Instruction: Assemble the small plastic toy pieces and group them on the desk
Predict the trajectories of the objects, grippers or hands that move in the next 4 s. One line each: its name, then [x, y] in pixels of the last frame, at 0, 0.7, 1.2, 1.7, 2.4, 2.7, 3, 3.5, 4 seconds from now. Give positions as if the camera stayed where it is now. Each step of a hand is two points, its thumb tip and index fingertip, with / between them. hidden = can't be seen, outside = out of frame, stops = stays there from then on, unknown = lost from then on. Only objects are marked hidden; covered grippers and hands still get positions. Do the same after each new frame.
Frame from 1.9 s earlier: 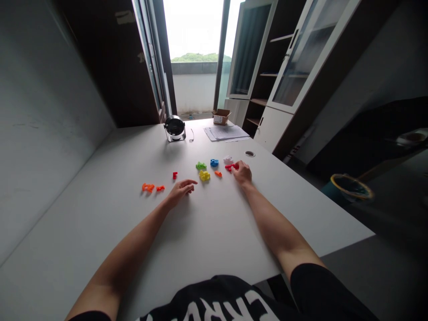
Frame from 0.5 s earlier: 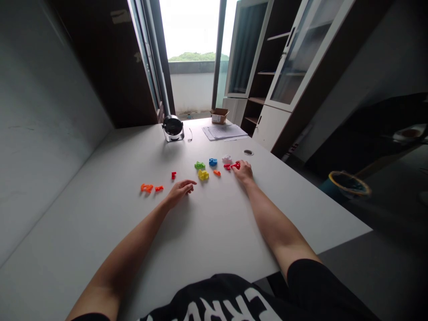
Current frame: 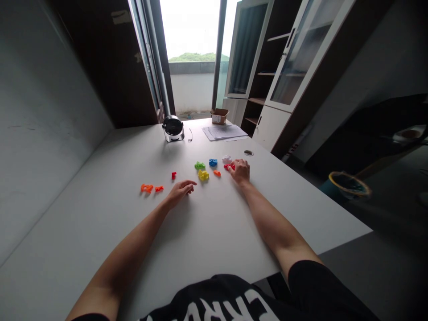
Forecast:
small red plastic toy piece: [233, 166] [233, 167] [233, 166] [232, 167] [232, 167] [232, 167] [233, 166] [245, 164] [246, 166]
right hand: [230, 167]/[231, 165] [232, 169]/[233, 168] [231, 168]/[233, 169] [231, 169]/[232, 170] [231, 169]/[232, 171] [230, 169]/[232, 169] [232, 168]/[233, 168] [247, 167]/[248, 167] [245, 167]/[245, 168]

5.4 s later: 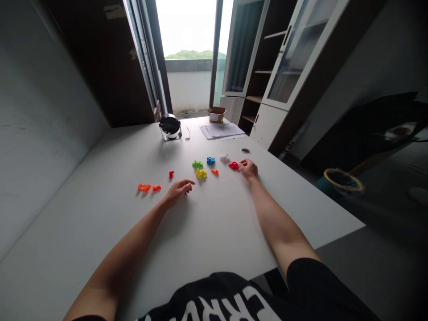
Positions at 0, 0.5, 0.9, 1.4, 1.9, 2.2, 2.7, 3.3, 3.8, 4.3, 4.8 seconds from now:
small red plastic toy piece: [171, 174] [171, 174] [171, 174] [171, 174] [183, 181] [183, 184] [190, 182] stops
left hand: [191, 186]/[195, 185] [191, 186]/[195, 185] [185, 183]/[189, 182] [178, 183]/[178, 174] [182, 185]/[184, 180] [183, 185]/[184, 184] [189, 184]/[191, 183] stops
right hand: [240, 164]/[241, 165] [238, 162]/[240, 165] [241, 161]/[241, 164] [237, 159]/[235, 161] [202, 171]/[203, 175] [194, 183]/[195, 186] [194, 186]/[191, 183] [194, 185]/[194, 185] [194, 182]/[195, 184] [194, 183]/[197, 186] [198, 181]/[196, 177]

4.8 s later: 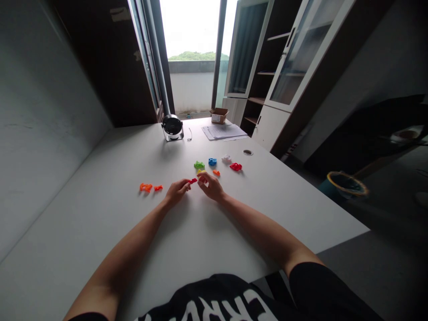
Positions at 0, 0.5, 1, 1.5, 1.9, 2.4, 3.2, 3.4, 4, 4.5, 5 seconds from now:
small red plastic toy piece: [193, 181] [193, 180] [192, 183] [193, 184] [193, 183] [194, 183] [197, 178] [214, 163] [239, 158] stops
right hand: [199, 182]/[197, 177] [197, 184]/[194, 178] [196, 185]/[194, 179] [195, 187]/[197, 185] [195, 186]/[195, 182] [196, 185]/[194, 181] [200, 178]/[198, 176] [217, 163]/[216, 161] [236, 162]/[238, 161] stops

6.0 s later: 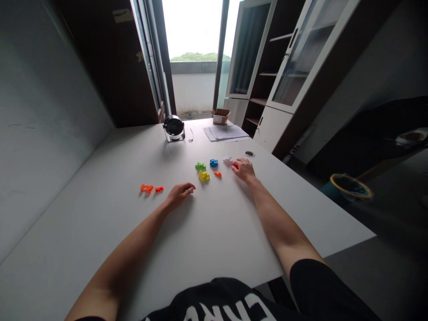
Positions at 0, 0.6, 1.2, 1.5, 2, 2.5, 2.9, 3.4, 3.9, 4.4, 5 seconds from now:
small orange plastic toy piece: [159, 189] hidden hidden hidden [177, 186] [189, 187] [190, 187] stops
left hand: [193, 190]/[195, 190] [162, 186]/[165, 183] [169, 185]/[168, 183] [175, 184]/[176, 185] [176, 183]/[176, 182] [187, 184]/[187, 184] [191, 188]/[191, 188] [191, 187]/[191, 182] stops
right hand: [233, 167]/[233, 166] [206, 170]/[204, 171] [193, 193]/[193, 196] [193, 193]/[193, 196] [192, 192]/[192, 189] [190, 192]/[194, 190] [193, 188]/[193, 187] [195, 186]/[196, 186] stops

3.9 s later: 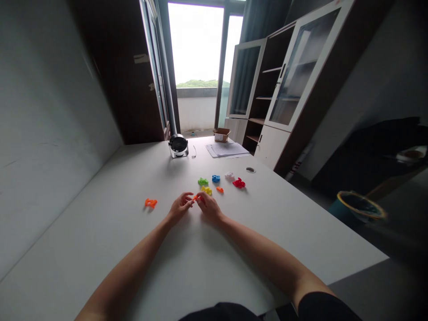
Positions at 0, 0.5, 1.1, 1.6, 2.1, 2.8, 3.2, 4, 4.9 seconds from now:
small orange plastic toy piece: [196, 199] [194, 198] [194, 198] [194, 198] [189, 200] [193, 199] [194, 198] [209, 189] [221, 187]
left hand: [194, 201]/[194, 195] [193, 200]/[193, 198] [194, 202]/[193, 195] [193, 200]/[194, 198] [189, 197]/[191, 201] [190, 198]/[192, 198] [193, 202]/[194, 199] [188, 198]/[190, 199] [170, 197]/[174, 194]
right hand: [198, 199]/[196, 199] [197, 201]/[196, 197] [198, 200]/[196, 200] [200, 199]/[196, 198] [197, 205]/[191, 201] [198, 201]/[194, 200] [198, 201]/[196, 200] [210, 190]/[210, 189] [223, 189]/[225, 190]

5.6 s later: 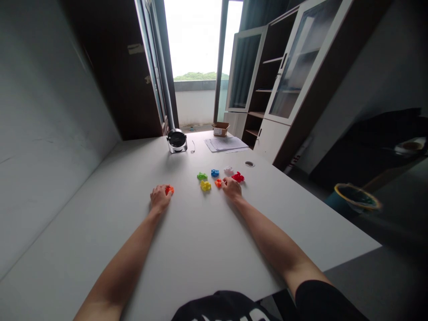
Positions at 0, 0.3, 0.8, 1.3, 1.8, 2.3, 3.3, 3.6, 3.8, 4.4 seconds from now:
small orange plastic toy piece: [171, 190] [172, 191] [179, 188] [188, 196] [192, 197] [194, 194] stops
left hand: [171, 191]/[169, 187] [166, 192]/[169, 187] [178, 190]/[177, 187] [186, 195]/[187, 192] [194, 195]/[191, 195] [192, 196]/[193, 190] [194, 196]/[194, 194] [193, 196]/[193, 194] [194, 196]/[194, 196] [193, 196]/[192, 192]
right hand: [223, 182]/[223, 184] [222, 181]/[222, 184] [211, 183]/[211, 187] [195, 201]/[196, 197] [194, 203]/[194, 198] [196, 196]/[196, 197] [199, 193]/[199, 197] [198, 196]/[196, 188] [198, 196]/[197, 190] [198, 193]/[201, 197]

